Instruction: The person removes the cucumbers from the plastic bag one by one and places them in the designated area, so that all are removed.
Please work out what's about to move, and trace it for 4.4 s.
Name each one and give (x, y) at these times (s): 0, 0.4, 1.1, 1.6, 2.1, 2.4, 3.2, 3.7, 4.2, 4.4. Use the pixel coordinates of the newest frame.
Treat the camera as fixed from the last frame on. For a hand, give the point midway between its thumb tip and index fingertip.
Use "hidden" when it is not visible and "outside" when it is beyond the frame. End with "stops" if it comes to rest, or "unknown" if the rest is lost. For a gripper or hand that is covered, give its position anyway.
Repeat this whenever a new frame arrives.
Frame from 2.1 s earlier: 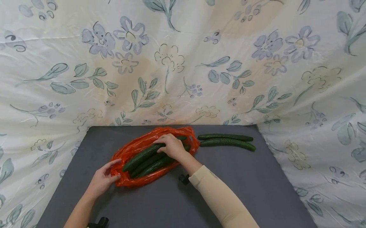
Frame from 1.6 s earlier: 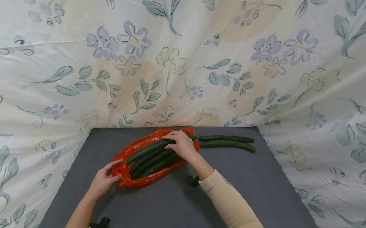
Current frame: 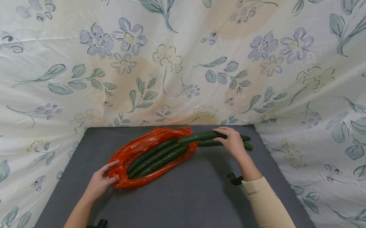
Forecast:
green cucumber: (210, 135) (223, 136) (230, 141) (226, 148) stops
right hand: (215, 135) (227, 136) (235, 142) (228, 148) (229, 148) (228, 146) (210, 138) (195, 137) (174, 142) (167, 147)

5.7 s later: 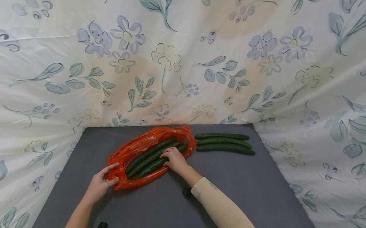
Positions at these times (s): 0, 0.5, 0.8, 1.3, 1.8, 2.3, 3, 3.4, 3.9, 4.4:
green cucumber: (160, 162) (159, 160) (155, 155) (155, 149) (171, 143) (194, 142) (216, 145) (224, 146) (228, 150) (228, 153)
right hand: (162, 162) (161, 158) (160, 153) (161, 146) (178, 142) (200, 141) (222, 144) (230, 147) (233, 151) (232, 153)

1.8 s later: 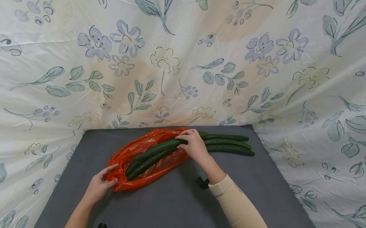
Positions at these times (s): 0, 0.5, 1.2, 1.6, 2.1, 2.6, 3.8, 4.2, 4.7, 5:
green cucumber: (170, 144) (193, 143) (215, 145) (223, 147) (227, 151) (228, 154) stops
right hand: (178, 143) (199, 142) (221, 145) (229, 147) (232, 152) (232, 154) (229, 152) (223, 146) (213, 143) (207, 141)

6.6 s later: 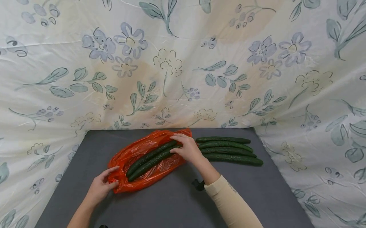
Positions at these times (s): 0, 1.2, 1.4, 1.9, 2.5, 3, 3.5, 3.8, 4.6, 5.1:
green cucumber: (153, 161) (153, 161) (153, 161) (157, 164) (155, 156) (155, 152) (166, 149) (176, 148) (201, 152) (215, 156)
right hand: (170, 144) (159, 156) (160, 157) (161, 162) (161, 155) (161, 150) (174, 147) (185, 147) (207, 151) (221, 156)

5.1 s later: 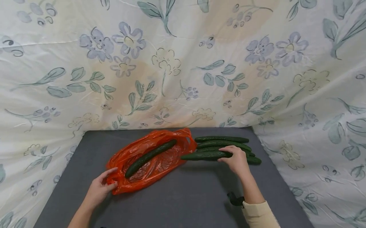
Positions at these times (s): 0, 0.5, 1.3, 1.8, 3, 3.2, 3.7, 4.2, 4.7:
green cucumber: (214, 155) (226, 161) (229, 164) stops
green cucumber: (149, 156) (149, 156) (149, 156) (149, 156) (149, 156) (149, 156) (141, 152) (144, 153) (145, 152)
right hand: (220, 155) (231, 160) (235, 165) (237, 164) (177, 149) (161, 151) (148, 154) (154, 159) (153, 155)

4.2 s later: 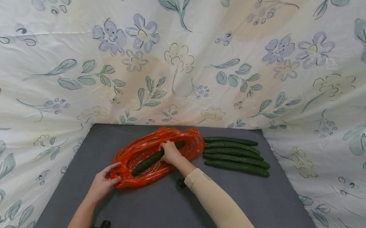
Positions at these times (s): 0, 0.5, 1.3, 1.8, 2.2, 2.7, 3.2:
green cucumber: (157, 156) (158, 155) (168, 150) (198, 151) (222, 160) (237, 171) (237, 172)
right hand: (160, 157) (160, 153) (170, 149) (200, 152) (224, 161) (237, 171) (238, 172)

